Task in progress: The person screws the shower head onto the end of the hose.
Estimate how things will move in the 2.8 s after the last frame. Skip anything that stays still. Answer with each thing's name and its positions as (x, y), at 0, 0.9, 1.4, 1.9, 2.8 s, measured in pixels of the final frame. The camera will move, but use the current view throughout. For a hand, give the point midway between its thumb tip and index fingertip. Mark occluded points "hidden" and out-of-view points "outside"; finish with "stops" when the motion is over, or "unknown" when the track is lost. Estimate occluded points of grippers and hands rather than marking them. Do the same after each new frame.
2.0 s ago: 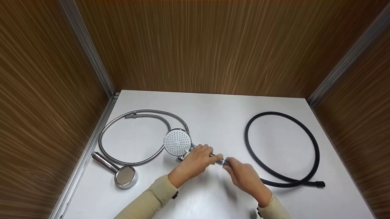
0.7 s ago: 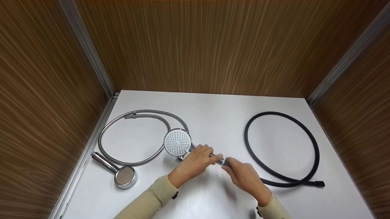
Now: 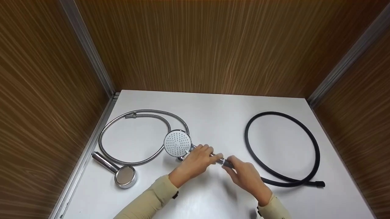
white-faced shower head: (182, 145) (184, 146) (189, 142) (196, 139) (205, 135)
left hand: (220, 157) (221, 159) (222, 158) (223, 157) (230, 153)

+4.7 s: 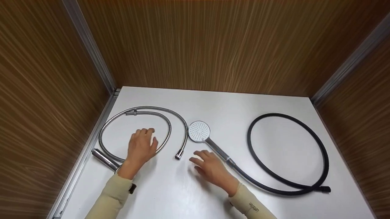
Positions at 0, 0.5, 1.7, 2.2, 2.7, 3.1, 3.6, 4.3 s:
chrome shower head: (113, 166) (113, 166) (118, 169) (118, 169) (115, 171) (114, 173) (111, 170) (107, 173)
silver metal hose: (154, 154) (154, 154) (154, 154) (145, 160) stops
left hand: (158, 133) (125, 136) (108, 154) (111, 154) (111, 152) (112, 155) (120, 154) (140, 151)
right hand: (196, 162) (187, 165) (179, 160) (178, 161) (178, 158) (182, 154) (183, 154) (178, 156)

